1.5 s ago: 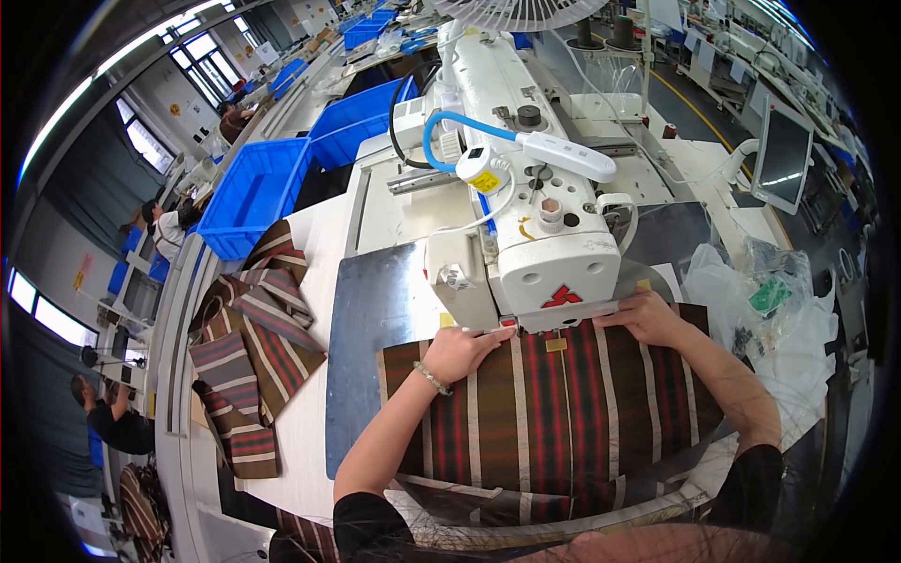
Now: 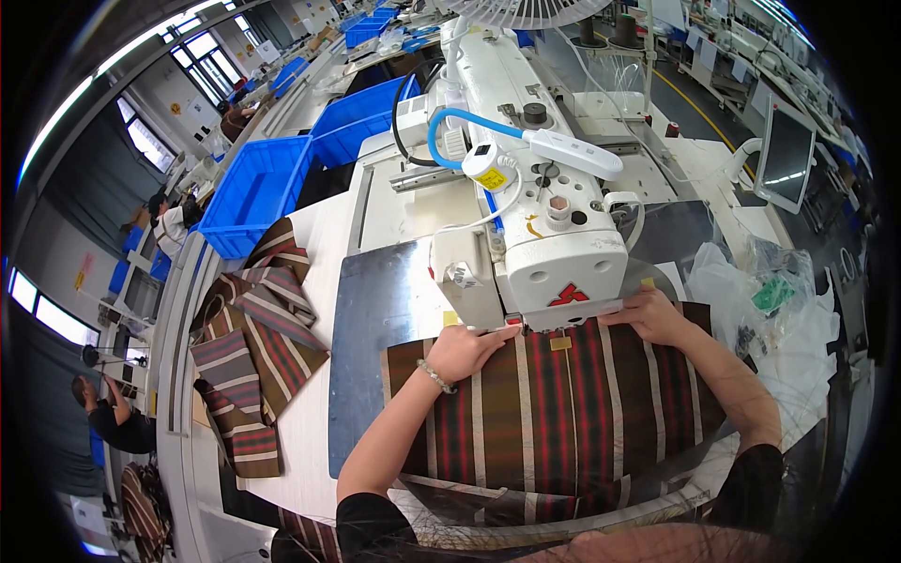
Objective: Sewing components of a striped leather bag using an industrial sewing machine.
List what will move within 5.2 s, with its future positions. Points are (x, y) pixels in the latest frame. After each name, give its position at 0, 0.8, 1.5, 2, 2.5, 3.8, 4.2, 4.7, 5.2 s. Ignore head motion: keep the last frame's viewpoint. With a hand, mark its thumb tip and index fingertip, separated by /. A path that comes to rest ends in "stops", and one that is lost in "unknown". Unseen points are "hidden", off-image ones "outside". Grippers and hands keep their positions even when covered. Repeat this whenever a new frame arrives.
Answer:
left hand: (499, 343)/(515, 330) (500, 344)/(517, 329) (500, 344)/(509, 333) (499, 345)/(515, 330) (509, 341)/(516, 327) (496, 366)/(507, 327) (520, 387)/(533, 348) (473, 391)/(482, 355) (482, 418)/(497, 387)
right hand: (632, 321)/(604, 322) (633, 321)/(602, 322) (633, 321)/(602, 321) (632, 326)/(604, 321) (629, 327)/(604, 315) (642, 320)/(609, 314) (651, 343)/(628, 322) (750, 398)/(748, 379) (757, 389)/(758, 383)

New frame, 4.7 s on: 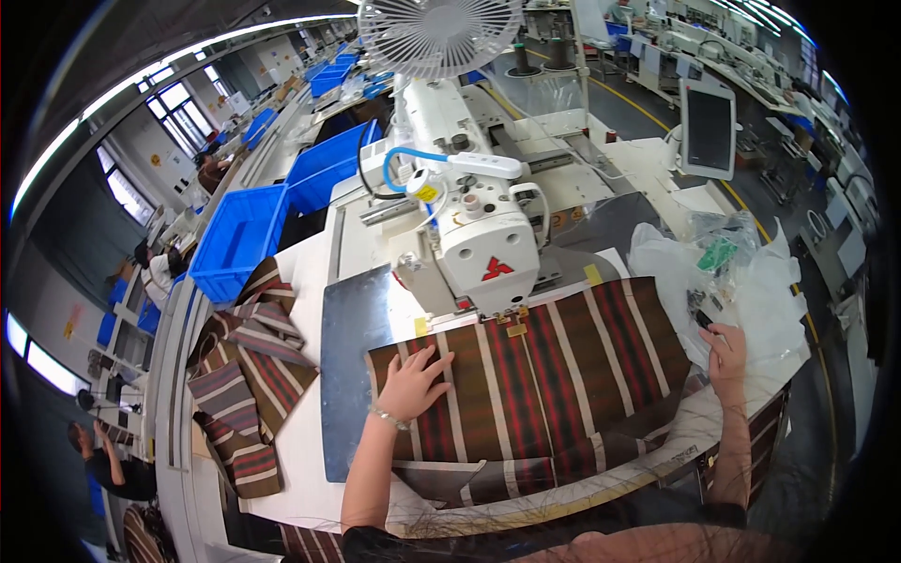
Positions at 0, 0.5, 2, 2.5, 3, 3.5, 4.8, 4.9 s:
small dark leather tab: (704, 320) (716, 332) (566, 442) (585, 461) (579, 459) (551, 459) (527, 464) (528, 464)
left hand: (446, 387)/(450, 354) (455, 405)/(464, 375) (568, 455)/(567, 408) (571, 472)/(574, 476) (569, 473)/(571, 481) (540, 463)/(540, 465) (518, 473)/(524, 472) (517, 473)/(524, 472)
right hand: (713, 351)/(705, 333) (720, 342)/(719, 336) (577, 445)/(582, 455) (592, 453)/(591, 446) (594, 448)/(589, 440) (740, 314)/(738, 312) (738, 296)/(737, 293) (739, 296)/(739, 293)

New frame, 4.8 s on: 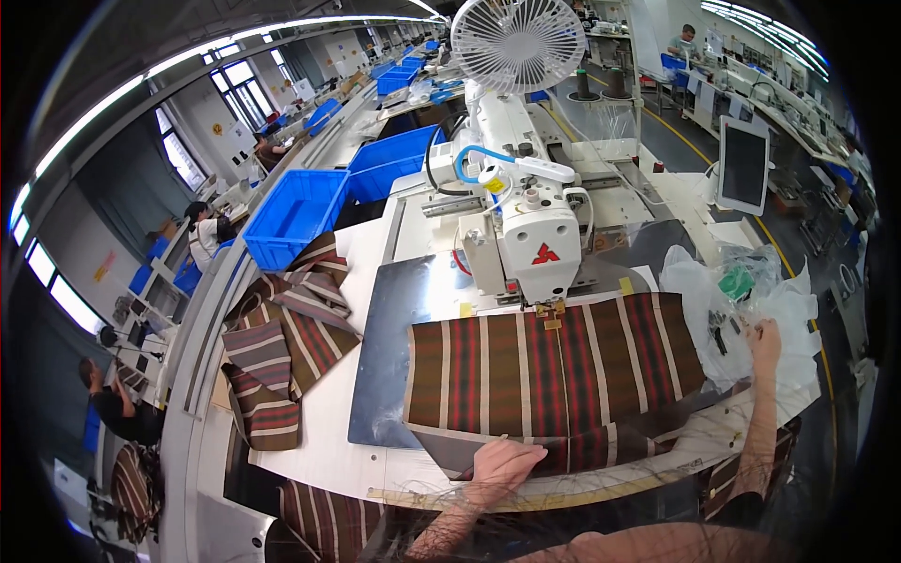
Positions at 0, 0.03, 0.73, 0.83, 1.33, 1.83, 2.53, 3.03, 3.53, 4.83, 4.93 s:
small gold metal ring: (752, 328) (752, 328) (755, 334) (741, 346) (567, 427) (559, 422) (570, 412) (574, 412) (564, 415) (549, 428) (549, 428)
left hand: (535, 457)/(543, 454) (534, 457)/(542, 454) (534, 459)/(541, 456) (536, 462)/(543, 459) (538, 454)/(547, 455) (537, 451)/(546, 453) (535, 449)/(542, 450) (527, 452)/(534, 451) (527, 452)/(537, 450) (534, 449)/(548, 435) (535, 449)/(549, 437)
right hand: (758, 331)/(758, 328) (760, 331)/(760, 328) (764, 337)/(766, 328) (745, 346)/(746, 341) (577, 424)/(577, 415) (569, 417)/(569, 407) (581, 410)/(581, 397) (582, 410)/(578, 398) (563, 420)/(567, 408) (556, 432)/(577, 419) (556, 432)/(573, 420)

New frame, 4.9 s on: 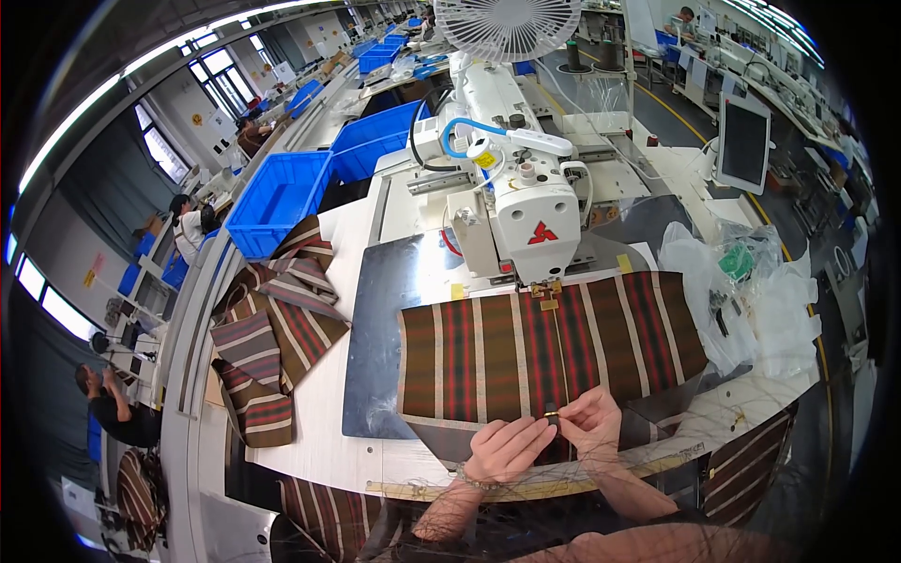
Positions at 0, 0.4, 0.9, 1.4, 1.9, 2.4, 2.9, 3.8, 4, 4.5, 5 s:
small dark leather tab: (553, 421) (551, 408) (549, 413) (553, 426) (555, 434) (560, 429) (567, 410) (550, 303) (551, 304) (549, 307) (551, 313)
small gold metal ring: (550, 415) (548, 420) (549, 425) (553, 428) hidden hidden hidden hidden hidden hidden (552, 318)
left hand: (537, 438)/(551, 425) (542, 434)/(556, 422) (541, 437)/(555, 429) (541, 438)/(557, 433) (543, 442)/(555, 439) (541, 454)/(553, 445) (554, 445)/(570, 424) (528, 334)/(519, 303) (529, 326)/(517, 302) (539, 323)/(540, 306) (538, 322)/(529, 322)
right hand: (558, 419)/(575, 407) (556, 422)/(558, 415) (555, 429)/(556, 420) (559, 431)/(559, 423) (557, 440)/(558, 430) (562, 449)/(557, 441) (575, 432)/(572, 423) (559, 307)/(558, 304) (557, 310)/(559, 308) (557, 313)/(560, 307) (567, 326)/(561, 311)

